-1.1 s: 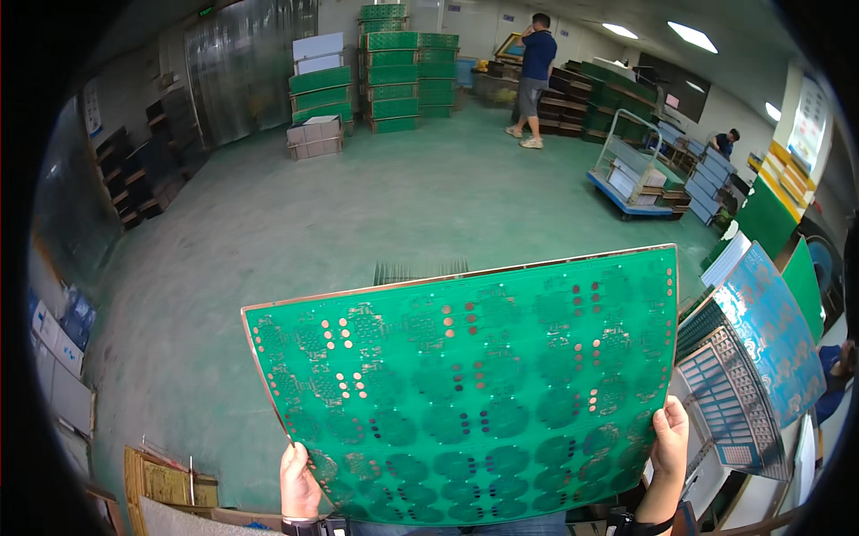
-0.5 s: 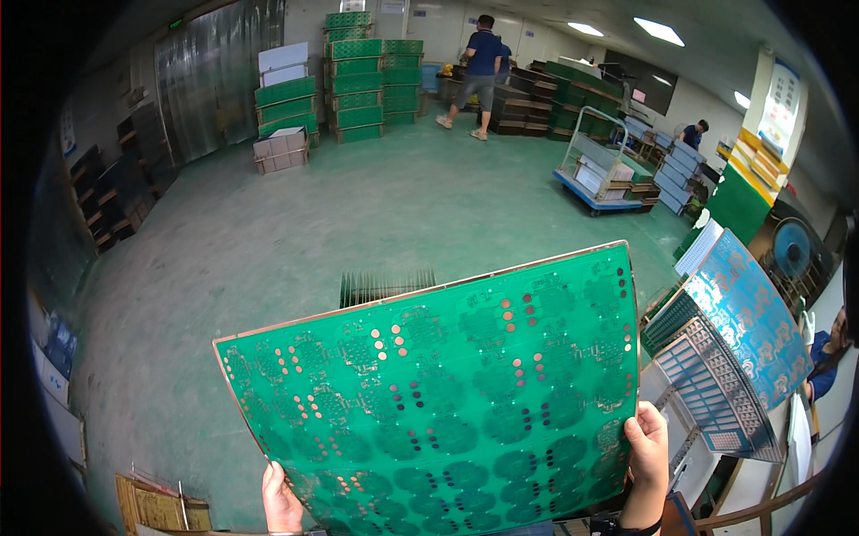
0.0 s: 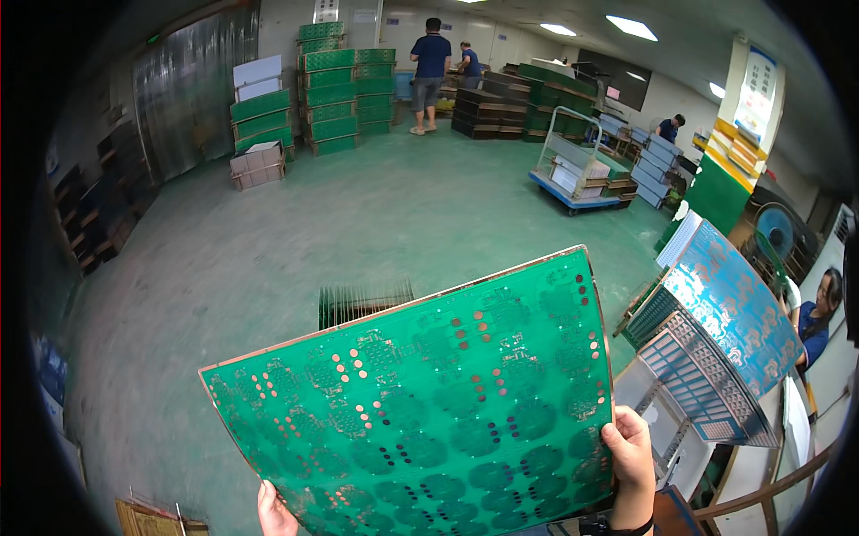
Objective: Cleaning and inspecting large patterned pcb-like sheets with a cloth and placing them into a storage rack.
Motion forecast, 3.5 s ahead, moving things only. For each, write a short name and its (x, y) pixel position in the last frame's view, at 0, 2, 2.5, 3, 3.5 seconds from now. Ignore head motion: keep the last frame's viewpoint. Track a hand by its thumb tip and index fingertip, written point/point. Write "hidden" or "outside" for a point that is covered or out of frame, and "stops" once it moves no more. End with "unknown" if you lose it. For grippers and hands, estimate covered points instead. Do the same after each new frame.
large green circuit board panel: (423, 413) (429, 378) (546, 293) (465, 332) (447, 327)
left hand: (268, 483)/(278, 474) (318, 451)/(311, 422) (449, 427)/(462, 418) (419, 399)/(426, 394) (438, 393)/(434, 381)
right hand: (606, 426)/(599, 415) (624, 407)/(606, 388) (594, 387)/(597, 370) (497, 378)/(502, 359) (475, 367)/(472, 339)

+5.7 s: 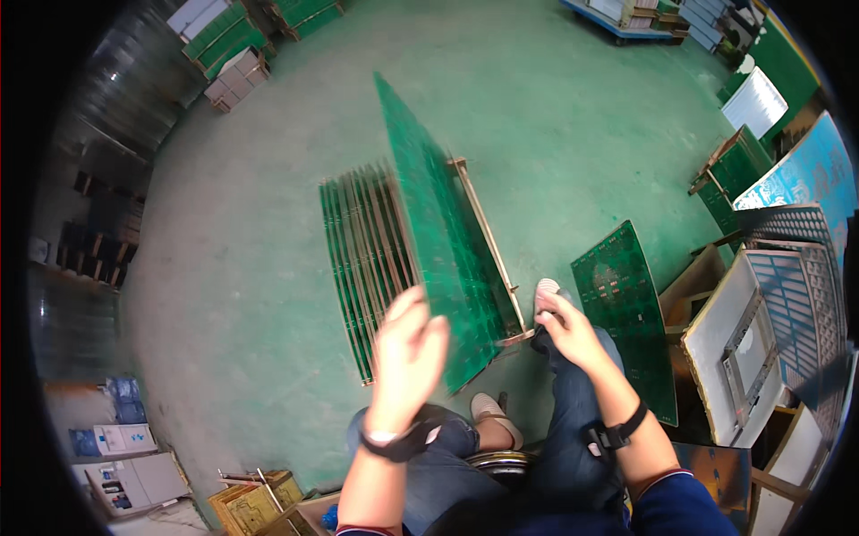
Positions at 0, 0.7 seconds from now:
large green circuit board panel: (436, 241) (438, 391)
left hand: (436, 326)/(428, 330) (311, 506)/(324, 474)
right hand: (544, 315)/(543, 289) (653, 400)/(638, 344)

